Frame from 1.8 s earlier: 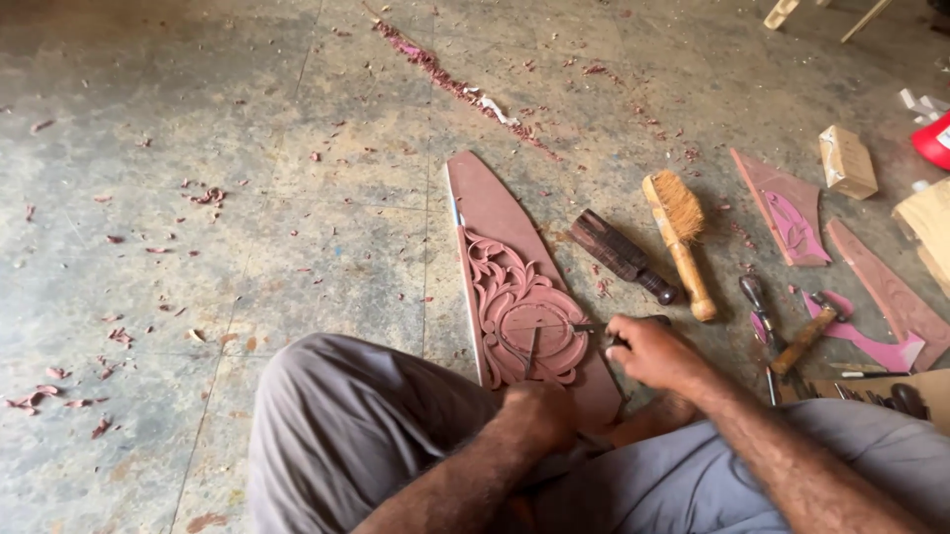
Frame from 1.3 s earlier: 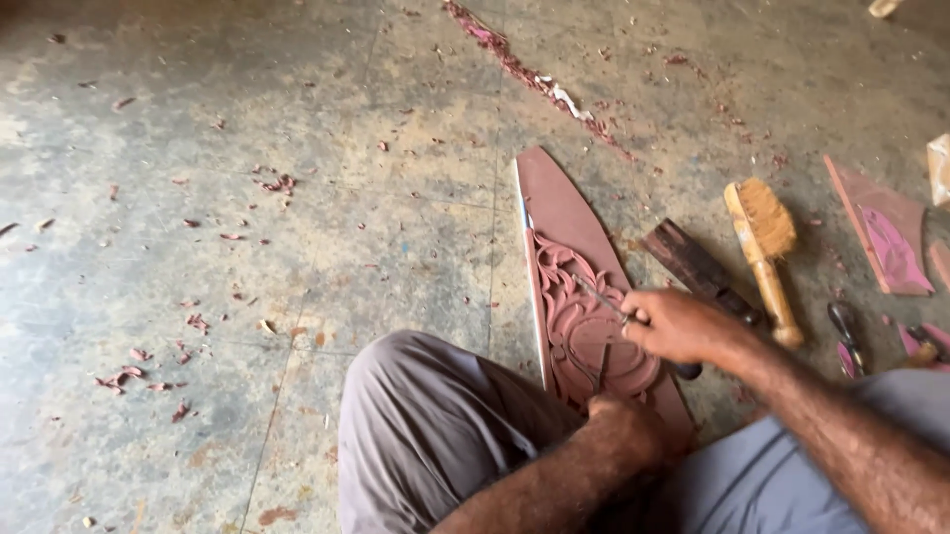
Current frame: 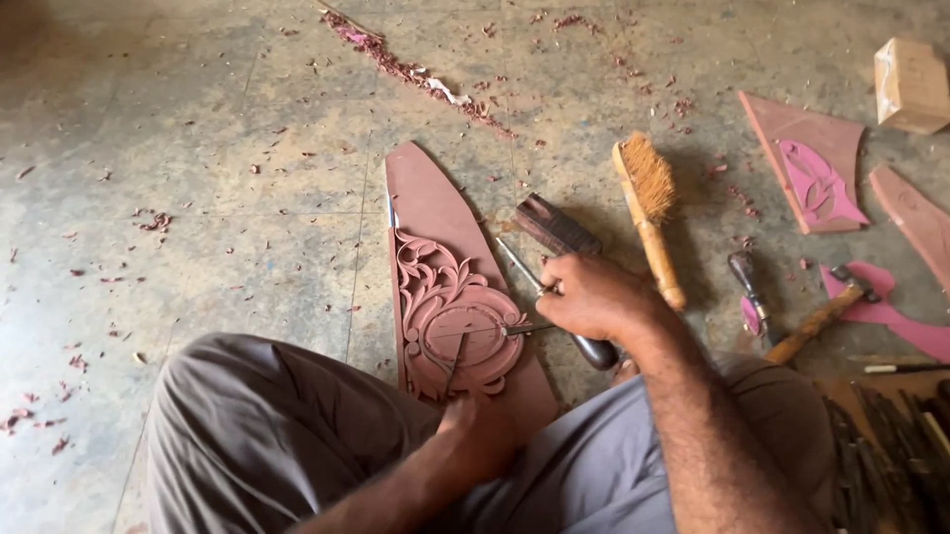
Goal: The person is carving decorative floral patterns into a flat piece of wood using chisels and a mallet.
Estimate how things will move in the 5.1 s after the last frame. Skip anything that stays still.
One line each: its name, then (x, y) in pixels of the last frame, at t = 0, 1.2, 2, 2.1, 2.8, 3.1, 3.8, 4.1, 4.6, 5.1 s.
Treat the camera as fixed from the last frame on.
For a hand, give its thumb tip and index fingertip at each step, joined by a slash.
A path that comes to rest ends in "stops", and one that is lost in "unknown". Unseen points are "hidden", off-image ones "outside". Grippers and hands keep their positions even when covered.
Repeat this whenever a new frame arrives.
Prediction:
black-handled narrow carving chisel: (551, 297) (523, 320) hidden hidden hidden (529, 362) stops
dark-handled flat chisel with brass ferrule: (543, 325) (543, 325) (543, 325) (543, 325) (543, 325) (543, 325) (524, 300) (538, 307) (543, 328) (555, 329)
left hand: (525, 436)/(531, 428) (465, 432)/(479, 427) (264, 312)/(262, 276) (181, 300)/(174, 264) (260, 268)/(259, 248) (432, 314)/(433, 302) (428, 305)/(435, 302) (414, 286)/(416, 276) (406, 285)/(401, 281) (406, 305)/(417, 297)
right hand: (545, 304)/(548, 288) (520, 325)/(526, 311) (473, 377)/(460, 367) unknown

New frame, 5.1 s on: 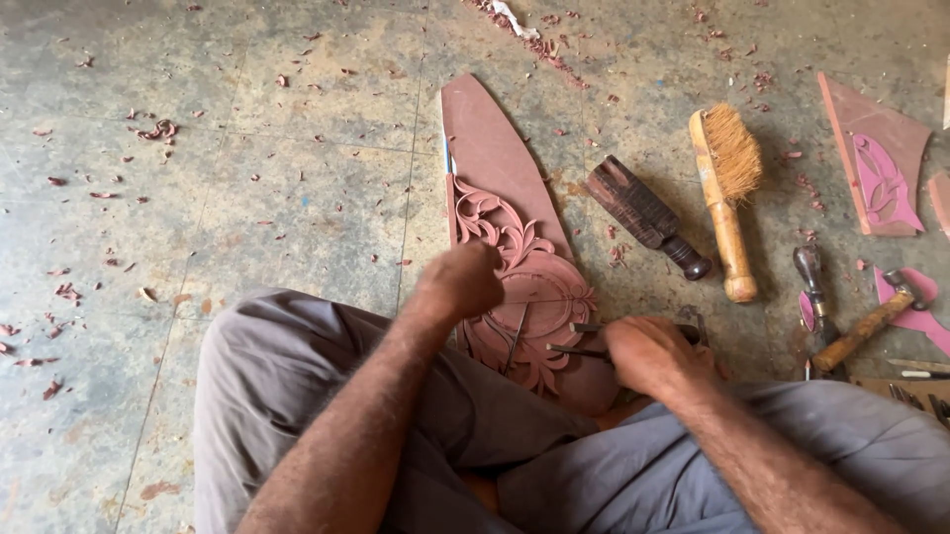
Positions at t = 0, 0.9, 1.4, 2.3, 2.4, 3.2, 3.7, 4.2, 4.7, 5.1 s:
black-handled narrow carving chisel: (612, 356) (542, 301) (547, 300) (544, 299) (550, 307) (552, 303) (554, 311) stops
left hand: (489, 285)/(498, 275) (556, 260)/(545, 281) (555, 262)/(550, 275) (554, 253)/(549, 270) (559, 260)/(551, 276) (560, 259)/(550, 278) (562, 265)/(553, 284) stops
right hand: (632, 358)/(617, 354) (537, 298)/(542, 290) (548, 279)/(555, 273) (554, 282)/(556, 263) (556, 287)/(554, 267) (559, 285)/(559, 269) (567, 287)/(562, 275) (558, 295)/(563, 275) (568, 292)/(563, 277) (573, 291)/(568, 273)

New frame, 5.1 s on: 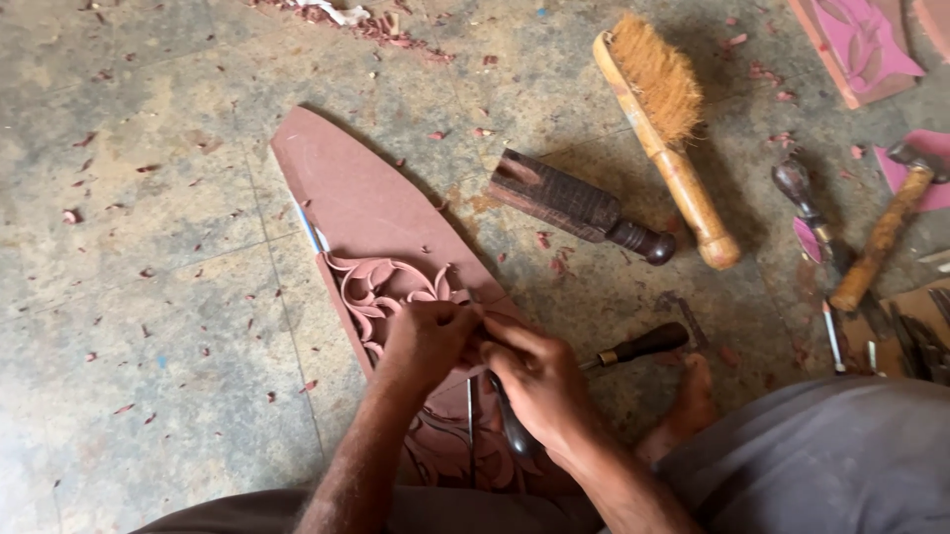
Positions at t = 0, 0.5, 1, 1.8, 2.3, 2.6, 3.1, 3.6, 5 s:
black-handled narrow carving chisel: (491, 371) (499, 375) (501, 368) (503, 367) (446, 234) (402, 232) (394, 223) (401, 225) (414, 224)
left hand: (480, 310)/(481, 334) (482, 312)/(482, 333) (479, 308)/(482, 329) (458, 303)/(458, 310) (444, 276)/(447, 256) (439, 270)/(415, 243) (435, 267)/(409, 244) (436, 271)/(415, 247) (440, 277)/(424, 248)
right hand: (494, 357)/(486, 323) (495, 356)/(489, 325) (494, 348)/(485, 322) (501, 360)/(488, 329) (442, 211)/(444, 176) (358, 186)/(357, 172) (221, 171)/(287, 186) (299, 185)/(343, 218) (323, 177)/(363, 208)

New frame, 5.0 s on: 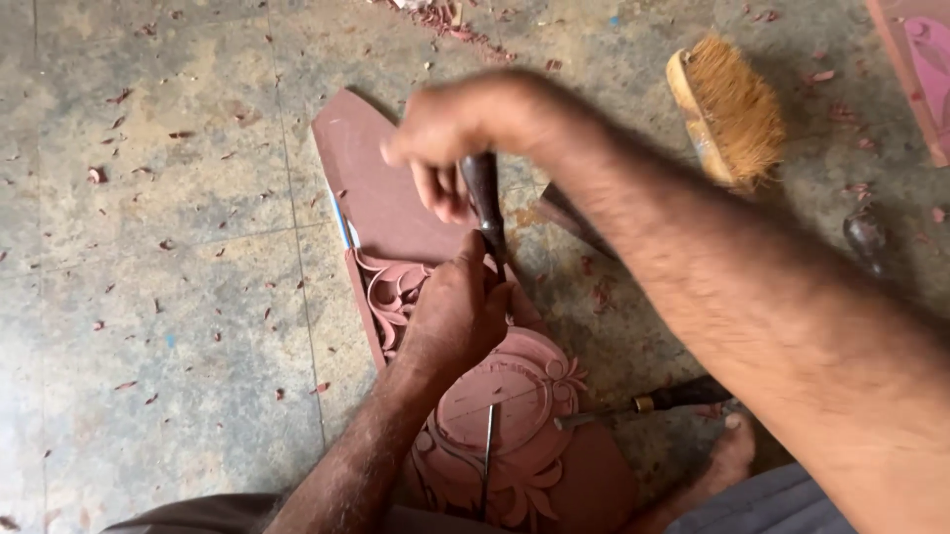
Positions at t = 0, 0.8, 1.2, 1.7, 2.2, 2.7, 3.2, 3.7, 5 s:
black-handled narrow carving chisel: (490, 225) (541, 257) (479, 202) (499, 222) (561, 277) (605, 337) (605, 336) (597, 329) (582, 321)
left hand: (506, 286)/(491, 251) (527, 299)/(532, 245) (512, 266)/(493, 242) (503, 276)/(493, 238) (530, 290)/(534, 253) (557, 345)/(555, 373) (561, 313)/(590, 342) (554, 311)/(582, 343) (550, 307)/(581, 330)
right hand: (401, 159)/(439, 201) (489, 168)/(525, 212) (398, 83)/(453, 123) (400, 173)/(457, 198) (569, 280)/(598, 286) (607, 353)/(608, 315) (614, 353)/(601, 322) (610, 347)/(594, 317) (583, 339)/(573, 308)

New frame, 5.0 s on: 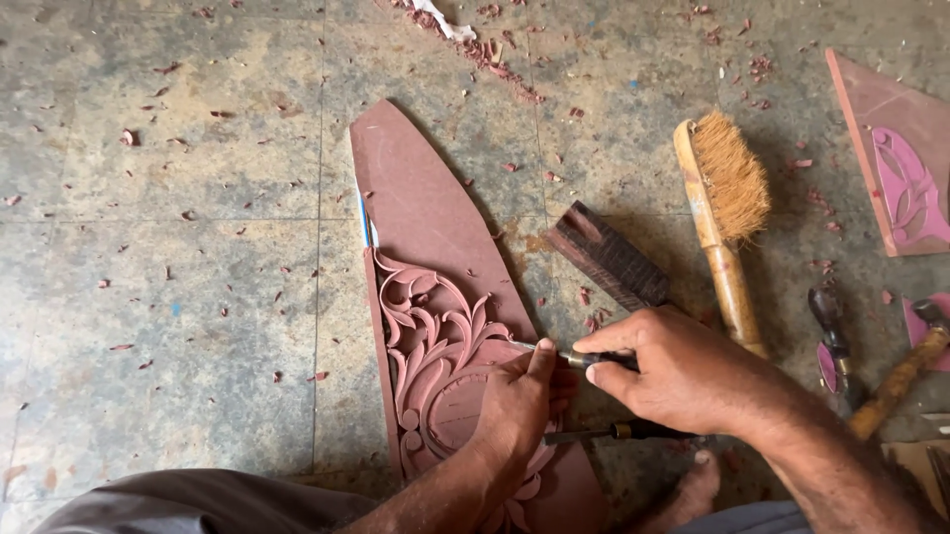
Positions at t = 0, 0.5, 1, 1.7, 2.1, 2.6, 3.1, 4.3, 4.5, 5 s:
black-handled narrow carving chisel: (580, 359) (568, 352) (576, 353) (569, 351) (554, 341) (627, 282) (565, 304) (519, 240) (522, 233) (545, 280)
left hand: (549, 342)/(574, 370) (534, 337)/(578, 371) (546, 338)/(582, 366) (536, 337)/(576, 372) (529, 333)/(573, 369) (495, 352)/(527, 326) (530, 309)/(532, 291) (512, 303)/(510, 266) (517, 303)/(511, 266) (526, 317)/(538, 280)
right hand: (586, 374)/(576, 345) (568, 362)/(583, 363) (588, 364)/(581, 341) (577, 363)/(566, 357) (577, 345)/(579, 348) (634, 290)/(635, 274) (578, 322)/(571, 300) (438, 145)/(477, 209) (463, 109)/(484, 180) (537, 248)/(568, 257)

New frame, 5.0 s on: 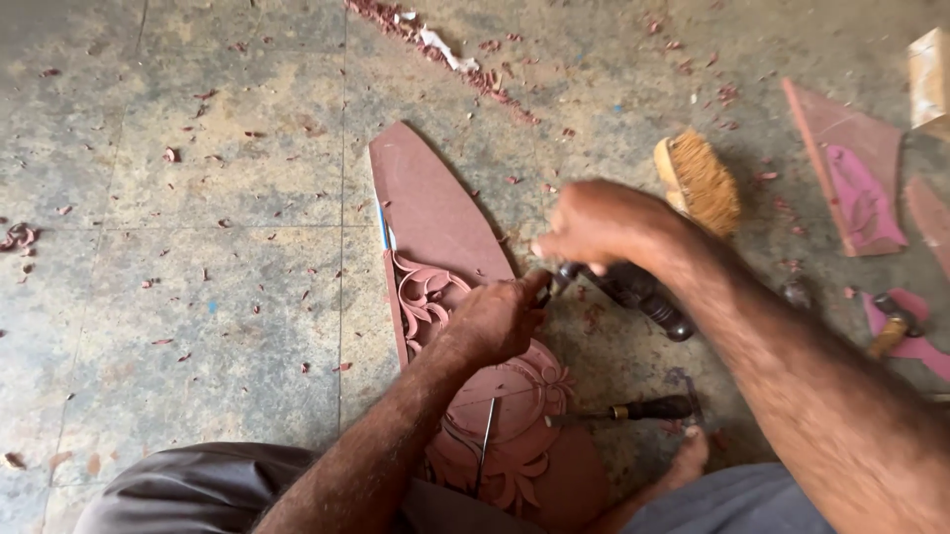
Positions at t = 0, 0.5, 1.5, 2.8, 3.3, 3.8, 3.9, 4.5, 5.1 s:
black-handled narrow carving chisel: (557, 282) (662, 369) (656, 355) (626, 355) (642, 325) (556, 345) (542, 352) (541, 376) (543, 379)
left hand: (541, 316)/(549, 283) (497, 308)/(515, 306) (439, 366)/(446, 367) (534, 384)/(530, 355) (469, 335)/(462, 363) (517, 320)/(533, 346) (519, 332)/(532, 347) (525, 328)/(535, 346) (525, 332)/(531, 353)
right hand: (550, 252)/(577, 260) (680, 361)/(666, 368) (668, 346)/(656, 363) (639, 355)/(632, 372) (655, 340)/(655, 308) (555, 368)/(554, 345) (547, 369)/(539, 358) (544, 400)/(539, 366) (539, 386)/(534, 359)

